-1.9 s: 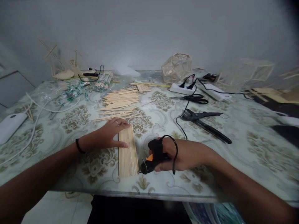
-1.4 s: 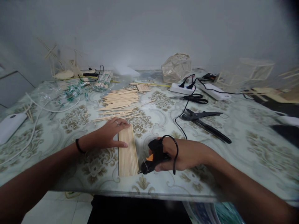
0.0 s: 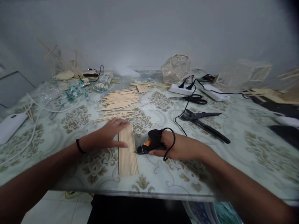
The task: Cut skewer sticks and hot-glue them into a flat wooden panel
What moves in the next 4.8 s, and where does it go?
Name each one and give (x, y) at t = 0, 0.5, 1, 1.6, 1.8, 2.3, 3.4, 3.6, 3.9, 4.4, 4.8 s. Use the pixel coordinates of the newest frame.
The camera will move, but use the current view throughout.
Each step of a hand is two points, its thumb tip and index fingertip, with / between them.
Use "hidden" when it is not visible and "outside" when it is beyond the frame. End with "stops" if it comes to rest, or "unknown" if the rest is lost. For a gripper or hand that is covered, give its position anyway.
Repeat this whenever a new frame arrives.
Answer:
black hot glue gun: (151, 143) (157, 128) (164, 119) (162, 107) (159, 111) (159, 118) (165, 118) (166, 118) (169, 114) (167, 116) (156, 127)
single wooden skewer: hidden hidden hidden hidden hidden (118, 120) (118, 121) (119, 120) (119, 120) (113, 116) (122, 129)
left hand: (127, 148)/(132, 124) (128, 153)/(130, 125) (127, 146)/(125, 121) (124, 131)/(124, 120) (123, 133)/(122, 122) (124, 123)/(122, 125) (112, 120)/(113, 122) (111, 121)/(112, 122) (111, 120)/(112, 120) (125, 124)/(119, 123) (134, 137)/(129, 136)
right hand: (150, 154)/(151, 150) (150, 134)/(148, 131) (157, 121)/(154, 112) (176, 109)/(164, 102) (169, 111)/(164, 111) (153, 126)/(159, 121) (153, 122)/(157, 126) (153, 120)/(157, 126) (156, 117)/(157, 124) (151, 121)/(152, 123) (141, 138)/(144, 133)

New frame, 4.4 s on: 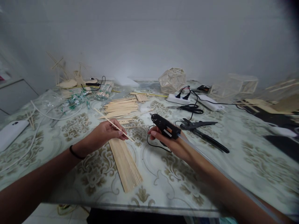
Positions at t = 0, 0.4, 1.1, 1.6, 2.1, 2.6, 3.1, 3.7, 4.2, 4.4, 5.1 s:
black hot glue gun: (166, 126) (155, 137) (148, 150) (149, 147) (149, 147) (149, 148) (150, 147) (158, 167) (157, 171) stops
single wooden skewer: (114, 125) (123, 137) (132, 147) (134, 157) (133, 157) (133, 157) (133, 158) (133, 159) hidden hidden hidden
left hand: (126, 133)/(120, 132) (134, 147)/(129, 145) (119, 132)/(118, 129) (123, 142)/(124, 134) (122, 142)/(124, 133) (123, 142)/(125, 134) (130, 160)/(133, 153) (133, 173)/(137, 165) stops
right hand: (150, 131)/(152, 132) (141, 147)/(144, 142) (146, 162)/(149, 157) (140, 159)/(141, 155) (141, 159)/(139, 157) (141, 159)/(139, 158) (143, 156)/(140, 157) (159, 187)/(160, 175) (155, 188)/(157, 179) (154, 189)/(155, 181) (156, 188)/(156, 182)

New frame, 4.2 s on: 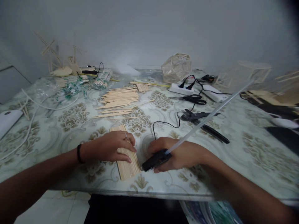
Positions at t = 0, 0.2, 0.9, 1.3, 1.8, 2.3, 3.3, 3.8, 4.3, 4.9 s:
black hot glue gun: (156, 161) (156, 161) (156, 161) (156, 159) (155, 158) (153, 156) (153, 153) (152, 151) stops
left hand: (132, 163)/(137, 155) (132, 163)/(137, 155) (132, 163)/(136, 154) (132, 162)/(136, 154) (132, 162)/(136, 154) (132, 162)/(136, 154) (132, 162)/(136, 155) (133, 162)/(137, 152) (132, 163)/(138, 147) (132, 160)/(137, 148)
right hand: (154, 176)/(156, 168) (153, 177)/(154, 169) (155, 176)/(155, 170) (155, 173)/(154, 170) (153, 170)/(154, 168) (152, 168)/(151, 165) (150, 164)/(150, 161) (147, 160)/(150, 159) (145, 157)/(147, 154) (146, 157)/(147, 155)

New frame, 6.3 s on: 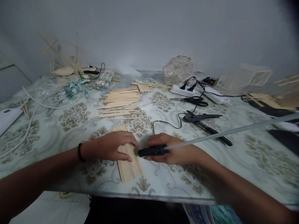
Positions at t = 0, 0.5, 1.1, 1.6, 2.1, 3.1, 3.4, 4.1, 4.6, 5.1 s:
black hot glue gun: (153, 151) (152, 150) (151, 149) (150, 148) (150, 148) (149, 147) stops
flat panel of glued skewers: (127, 154) (126, 154) (126, 154) (126, 154) (126, 154) (127, 157) (127, 159) (127, 165) stops
left hand: (133, 162)/(139, 150) (133, 162)/(139, 149) (134, 162)/(139, 148) (132, 161)/(140, 144) (125, 135)/(128, 127) (126, 138)/(131, 130) (128, 140)/(132, 132) (129, 146)/(134, 136) stops
right hand: (148, 159)/(152, 159) (147, 157)/(151, 157) (145, 157)/(142, 153) (145, 155)/(143, 152) (144, 153)/(152, 154) (144, 152)/(151, 154) (143, 152)/(150, 153) (143, 152)/(148, 153) (142, 149)/(148, 150) (143, 150)/(149, 151)

